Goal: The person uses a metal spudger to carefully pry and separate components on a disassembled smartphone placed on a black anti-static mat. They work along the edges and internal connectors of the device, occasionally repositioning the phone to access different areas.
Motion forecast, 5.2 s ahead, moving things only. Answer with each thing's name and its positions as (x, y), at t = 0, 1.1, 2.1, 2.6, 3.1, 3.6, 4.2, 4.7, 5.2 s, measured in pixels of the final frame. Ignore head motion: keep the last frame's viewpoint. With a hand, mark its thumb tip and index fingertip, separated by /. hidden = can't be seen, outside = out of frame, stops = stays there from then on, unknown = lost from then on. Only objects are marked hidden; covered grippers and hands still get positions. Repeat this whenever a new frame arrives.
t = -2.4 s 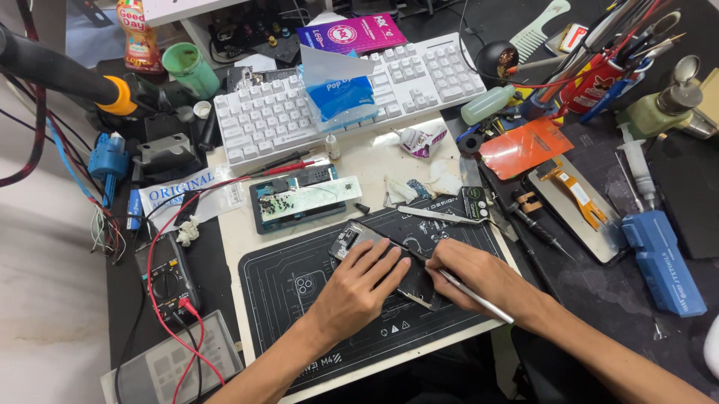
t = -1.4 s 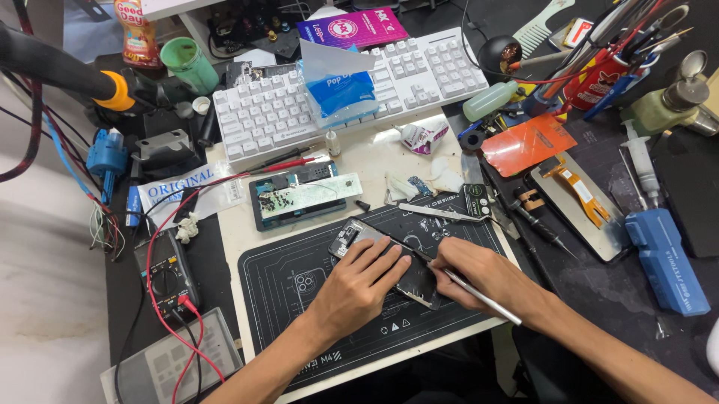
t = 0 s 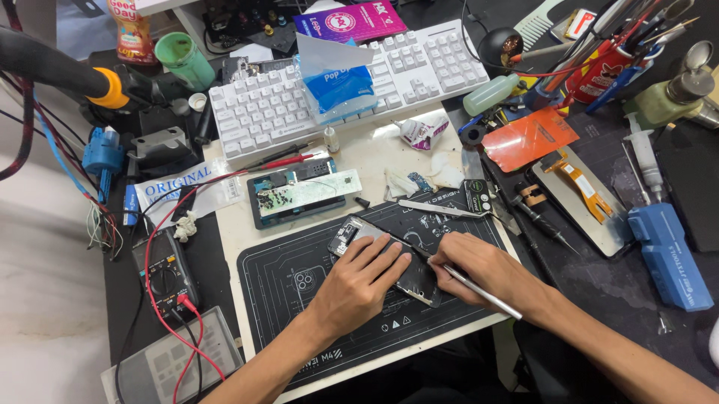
silver metal spudger: (473, 287) (477, 289) (472, 289) (480, 278) (490, 293) (503, 283) (524, 295) (485, 292) (489, 293)
right hand: (439, 278)/(443, 265) (440, 277)/(443, 268) (435, 277)/(437, 265) (446, 267)/(444, 252) (454, 278)/(453, 264) (460, 274)/(458, 263) (499, 291)/(501, 279) (458, 280)/(458, 267) (467, 283)/(444, 255)

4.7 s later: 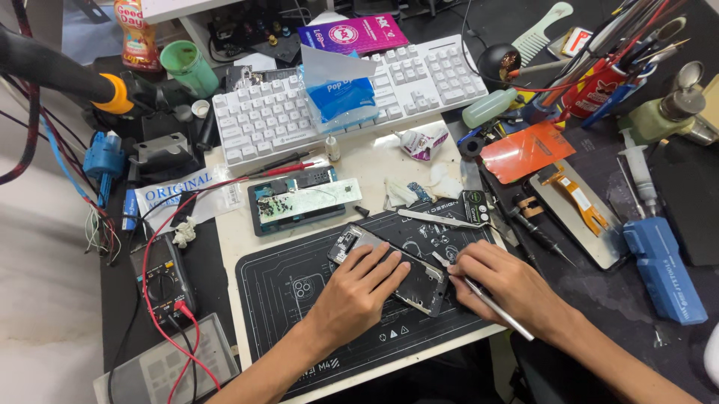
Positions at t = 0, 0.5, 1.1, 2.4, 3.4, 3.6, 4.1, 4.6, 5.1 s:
silver metal spudger: (484, 297) (488, 299) (493, 298) (508, 281) (494, 282) (490, 275) (510, 270) (504, 265) (518, 270)
right hand: (458, 285)/(458, 272) (466, 288)/(444, 261) (469, 289)/(465, 274) (474, 273)/(471, 267) (459, 272)/(460, 263) (460, 267)/(460, 258) (476, 265)/(491, 272) (481, 255)/(488, 264) (495, 252)/(506, 264)

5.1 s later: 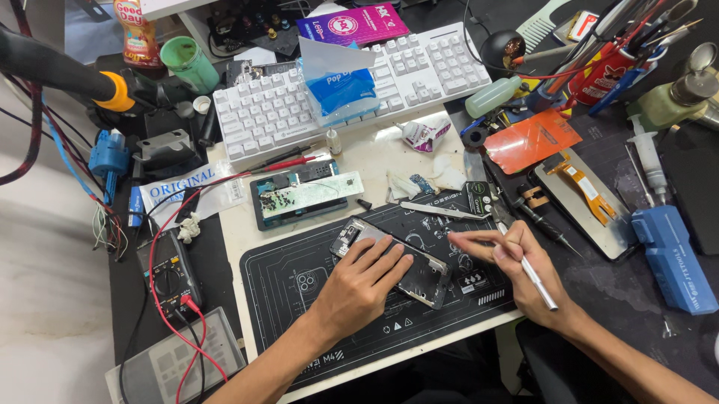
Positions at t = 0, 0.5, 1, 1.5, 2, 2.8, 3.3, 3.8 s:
silver metal spudger: (525, 263) (511, 268) (519, 273) (512, 274) (493, 282) (493, 283) (490, 287) (483, 283)
right hand: (500, 245)/(512, 257) (487, 255)/(479, 235) (499, 269)/(491, 251) (488, 270)/(478, 255) (467, 279)/(464, 267) (469, 281)/(465, 266) (464, 287)/(462, 268) (463, 286)/(456, 265)

